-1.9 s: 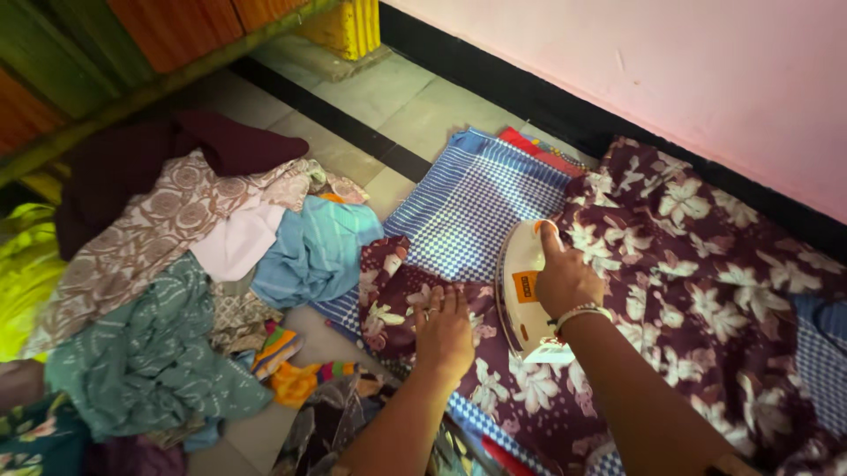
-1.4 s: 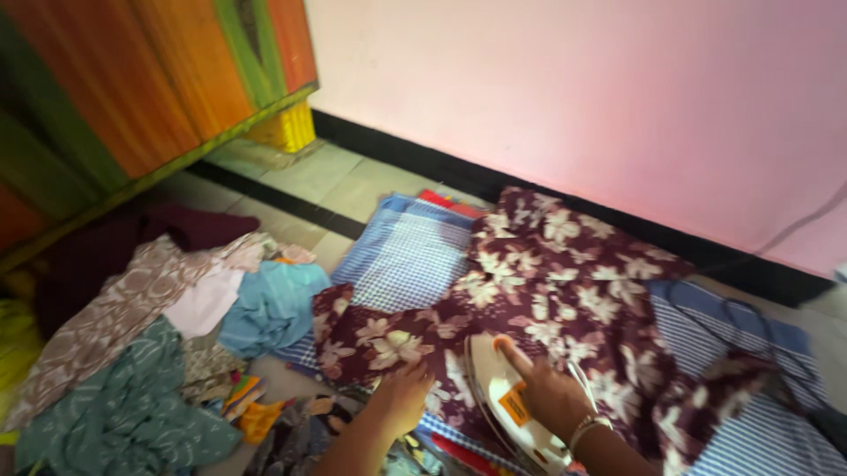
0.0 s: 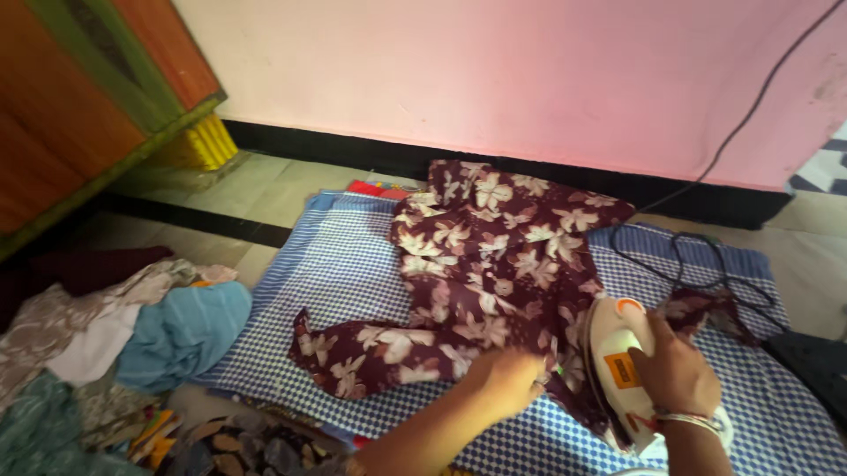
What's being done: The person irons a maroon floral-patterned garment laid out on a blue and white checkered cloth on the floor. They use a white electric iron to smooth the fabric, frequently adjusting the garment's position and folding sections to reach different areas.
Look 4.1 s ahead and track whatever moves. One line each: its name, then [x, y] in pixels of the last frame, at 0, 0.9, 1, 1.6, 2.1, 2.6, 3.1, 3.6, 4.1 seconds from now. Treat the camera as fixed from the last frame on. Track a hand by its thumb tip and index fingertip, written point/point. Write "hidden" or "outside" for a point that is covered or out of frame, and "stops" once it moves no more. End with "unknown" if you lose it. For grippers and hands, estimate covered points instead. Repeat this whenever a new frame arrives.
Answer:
white electric iron: [627, 370] [632, 345] stops
maroon floral garment: [496, 284] [484, 274] [494, 276] [491, 266] [497, 275] [486, 270] [486, 282] stops
left hand: [539, 390]/[537, 379] [284, 350]/[274, 347] [282, 331]/[275, 330] [278, 355]/[268, 350] [278, 374]/[281, 365] [271, 346]/[277, 337] [282, 340]/[271, 309] [286, 382]/[278, 350] [296, 411]/[307, 367]
right hand: [629, 352]/[650, 310] [420, 308]/[409, 297] [428, 296]/[428, 279] [497, 366]/[482, 335] [528, 380]/[513, 375] [413, 282]/[403, 258] [433, 315]/[432, 286] [479, 422]/[483, 389] [543, 456]/[548, 439]

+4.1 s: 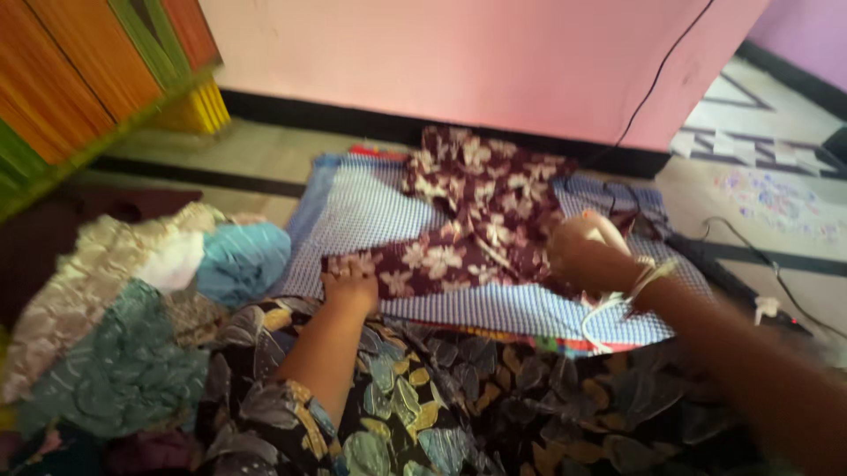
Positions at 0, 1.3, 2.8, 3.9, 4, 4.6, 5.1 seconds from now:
white electric iron: [596, 251] [589, 262] [449, 247] [463, 277] [463, 279] [441, 257] [418, 225]
left hand: [371, 295]/[371, 265] [378, 288]/[366, 256] [353, 270]/[346, 267] [358, 303]/[353, 298] [357, 304]/[352, 298] [358, 286]/[324, 252] [363, 280]/[328, 256]
right hand: [581, 275]/[582, 266] [589, 240]/[599, 221] [455, 226]/[437, 194] [470, 265]/[465, 230] [466, 263]/[466, 231] [435, 229]/[435, 206] [410, 203]/[417, 190]

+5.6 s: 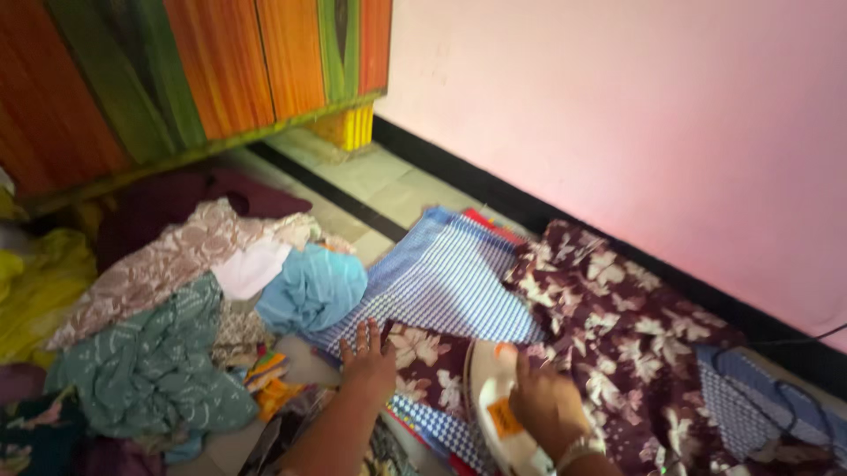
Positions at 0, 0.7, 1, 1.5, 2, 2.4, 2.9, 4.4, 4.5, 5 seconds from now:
white electric iron: [513, 413] [472, 416] [429, 366] [398, 329] [413, 392] [412, 404] [395, 330] [465, 391] [464, 374] [450, 314]
left hand: [389, 364]/[389, 338] [374, 370]/[367, 350] [366, 359]/[353, 323] [366, 317]/[363, 285] [333, 320]/[326, 297] [329, 317]/[324, 293] [354, 322]/[356, 306] [390, 370]/[405, 348] [392, 369]/[403, 351] [393, 359]/[393, 359]
right hand: [520, 389]/[525, 354] [477, 401]/[475, 353] [433, 344]/[437, 311] [398, 303]/[409, 278] [419, 382]/[413, 331] [418, 387]/[413, 341] [401, 311]/[408, 273] [473, 382]/[476, 331] [470, 362]/[472, 319] [455, 303]/[452, 267]

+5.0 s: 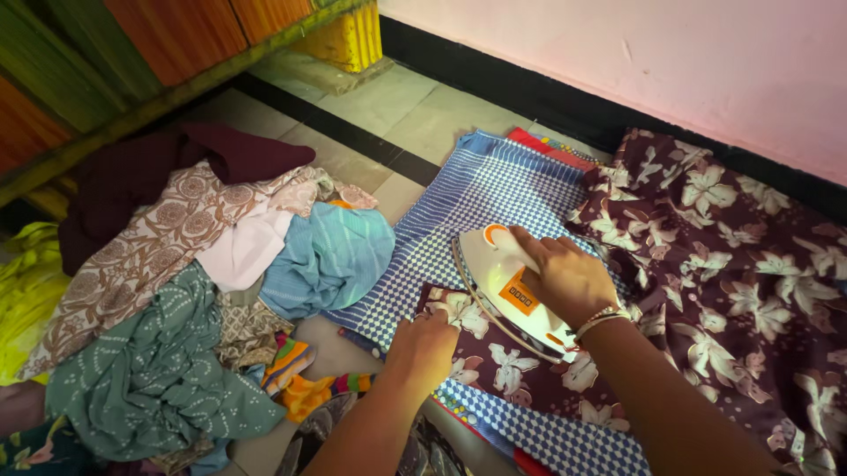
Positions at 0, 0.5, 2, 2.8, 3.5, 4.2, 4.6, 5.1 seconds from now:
white electric iron: [519, 291] [580, 357] [644, 306] outside [397, 350] [531, 422] [569, 440] [550, 318]
left hand: [446, 347]/[446, 347] [439, 355]/[441, 352] [536, 354]/[541, 301] [385, 332]/[391, 305] [355, 274]/[325, 220] [422, 314]/[433, 276] [431, 362]/[448, 335] [436, 333]/[437, 295]
right hand: [525, 275]/[518, 225] [578, 322]/[579, 270] [642, 285]/[655, 246] [653, 437]/[636, 356] [400, 317]/[397, 266] [536, 375]/[539, 312] [569, 401]/[578, 334] [552, 289]/[554, 244]

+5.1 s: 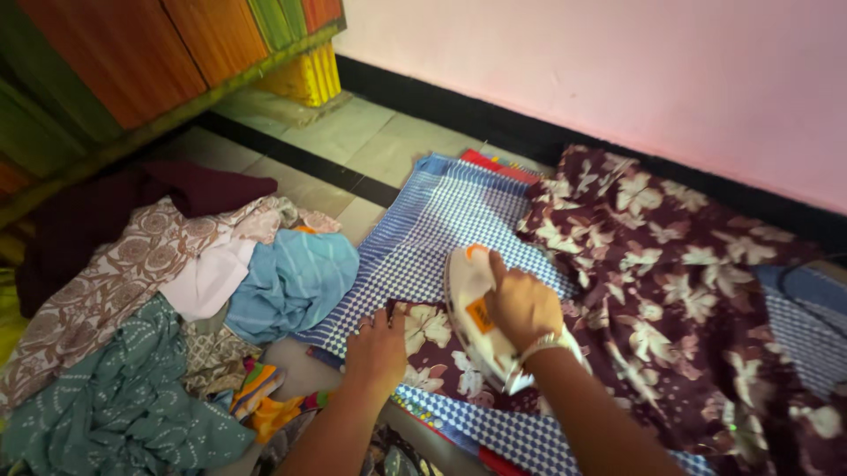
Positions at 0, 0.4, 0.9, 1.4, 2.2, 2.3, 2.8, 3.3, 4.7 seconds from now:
white electric iron: [487, 315] [507, 313] [671, 472] outside outside outside outside outside outside
maroon floral garment: [648, 297] [648, 297] [648, 297] [648, 297] [624, 315] [616, 316] [599, 300] [582, 275] [561, 293]
left hand: [397, 343]/[396, 307] [409, 342]/[393, 294] [458, 384]/[469, 352] [513, 410]/[525, 381] [327, 289]/[328, 280] [368, 299]/[366, 287] [500, 275]/[486, 240] [456, 225]/[450, 207] [470, 348]/[466, 348]
right hand: [495, 291]/[494, 250] [515, 295]/[511, 253] [656, 434]/[672, 403] outside outside outside outside [768, 455]/[727, 402] outside

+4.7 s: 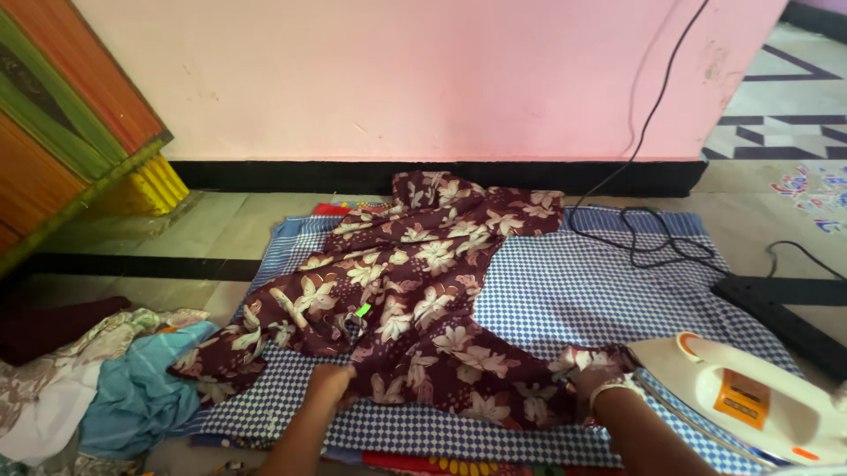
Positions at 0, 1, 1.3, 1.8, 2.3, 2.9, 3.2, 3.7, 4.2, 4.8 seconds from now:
white electric iron: [736, 397] [736, 397] [736, 397] [736, 397] [736, 397] [739, 397] [719, 354] [510, 361] [462, 350] [452, 361]
maroon floral garment: [404, 291] [390, 269] [391, 271] [392, 277] stops
left hand: [353, 371]/[353, 373] [348, 357]/[353, 350] [353, 364]/[335, 345] [387, 393]/[383, 366] [417, 436]/[404, 390] [393, 424]/[388, 385] [406, 424]/[391, 381] [388, 408]/[376, 382] [373, 369]/[352, 361] [348, 376]/[324, 364]
right hand: [577, 403]/[584, 397] [567, 312]/[577, 304] [572, 321]/[569, 318] [616, 314]/[637, 307] [559, 401]/[570, 397] [748, 361]/[760, 365] [716, 315]/[734, 319] [512, 335]/[523, 320] [464, 327]/[490, 317] [467, 344]/[463, 318]

